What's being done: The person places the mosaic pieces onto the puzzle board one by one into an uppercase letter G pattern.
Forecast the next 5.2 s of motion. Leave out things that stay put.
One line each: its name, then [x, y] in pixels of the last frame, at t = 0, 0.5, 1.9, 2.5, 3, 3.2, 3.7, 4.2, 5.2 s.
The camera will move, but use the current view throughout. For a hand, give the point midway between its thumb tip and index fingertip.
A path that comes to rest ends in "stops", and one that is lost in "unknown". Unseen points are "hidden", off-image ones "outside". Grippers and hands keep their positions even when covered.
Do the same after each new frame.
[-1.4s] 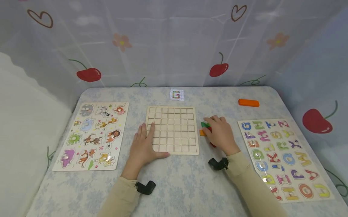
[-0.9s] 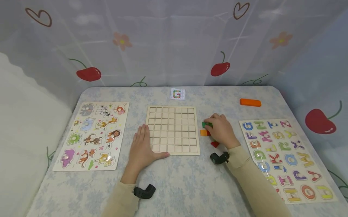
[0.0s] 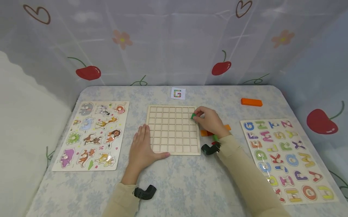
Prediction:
dark green quarter-circle tile: [193, 116] [178, 114] stops
orange square tile: [228, 127] [228, 127] [226, 127] [228, 125] [199, 117] [187, 115] [173, 114] [171, 115] [173, 112]
right hand: [195, 117] [180, 115] [226, 126] [227, 126] [200, 117] [189, 115] [174, 114] [172, 115] [216, 114]

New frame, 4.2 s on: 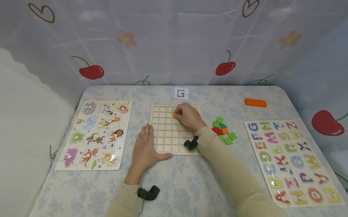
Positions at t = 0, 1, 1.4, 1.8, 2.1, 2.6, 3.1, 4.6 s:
light green square tile: [220, 120] [220, 120] [220, 120] [217, 115] [204, 112] [179, 113] [171, 111] [171, 112]
right hand: [176, 115] [220, 114] [221, 120] [219, 116] [206, 112] [180, 112] [173, 111] [221, 120]

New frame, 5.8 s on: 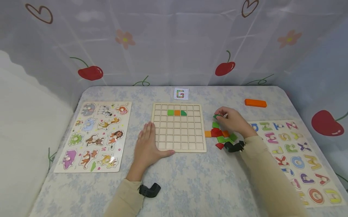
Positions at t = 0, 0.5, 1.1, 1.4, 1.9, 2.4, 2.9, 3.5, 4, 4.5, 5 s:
dark green quarter-circle tile: [215, 117] [186, 110] [164, 112] stops
light green square tile: [216, 125] [216, 125] [216, 125] [216, 125] [216, 125] hidden hidden [216, 125] [214, 121] [192, 116] [170, 116]
right hand: [216, 117] [187, 110] [165, 112] [164, 112] [164, 115] [176, 112] [208, 119] [218, 125] [216, 122] [194, 115] [172, 116]

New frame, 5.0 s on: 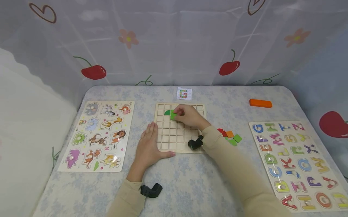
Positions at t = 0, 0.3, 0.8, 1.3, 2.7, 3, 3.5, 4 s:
light green square tile: [173, 116] [169, 117] stops
orange square tile: [229, 134] [229, 134] [229, 134] [229, 134] [229, 134] [230, 134] [231, 131] [204, 121]
right hand: [175, 116] [170, 117] [168, 118] [169, 119] [227, 129] [231, 133] [231, 131] [205, 120]

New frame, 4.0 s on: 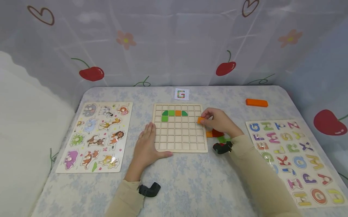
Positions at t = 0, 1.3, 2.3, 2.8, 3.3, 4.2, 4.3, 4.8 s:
orange square tile: [201, 121] [164, 125] stops
light green square tile: [222, 139] [222, 139] [222, 139] [222, 139] [222, 139] [223, 138] [223, 138] [206, 130]
right hand: [203, 120] [166, 126] [214, 132] [225, 139] [225, 139] [225, 139] [225, 139] [207, 130]

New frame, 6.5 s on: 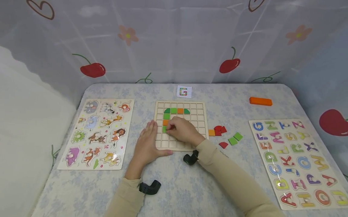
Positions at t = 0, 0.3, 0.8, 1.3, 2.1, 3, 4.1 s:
red quarter-circle tile: [223, 130] [223, 130] [223, 130] [223, 129] [226, 129] [186, 127] [165, 136]
right hand: [169, 132] [177, 130] [213, 129] [225, 131] [227, 131] [188, 128] [167, 137]

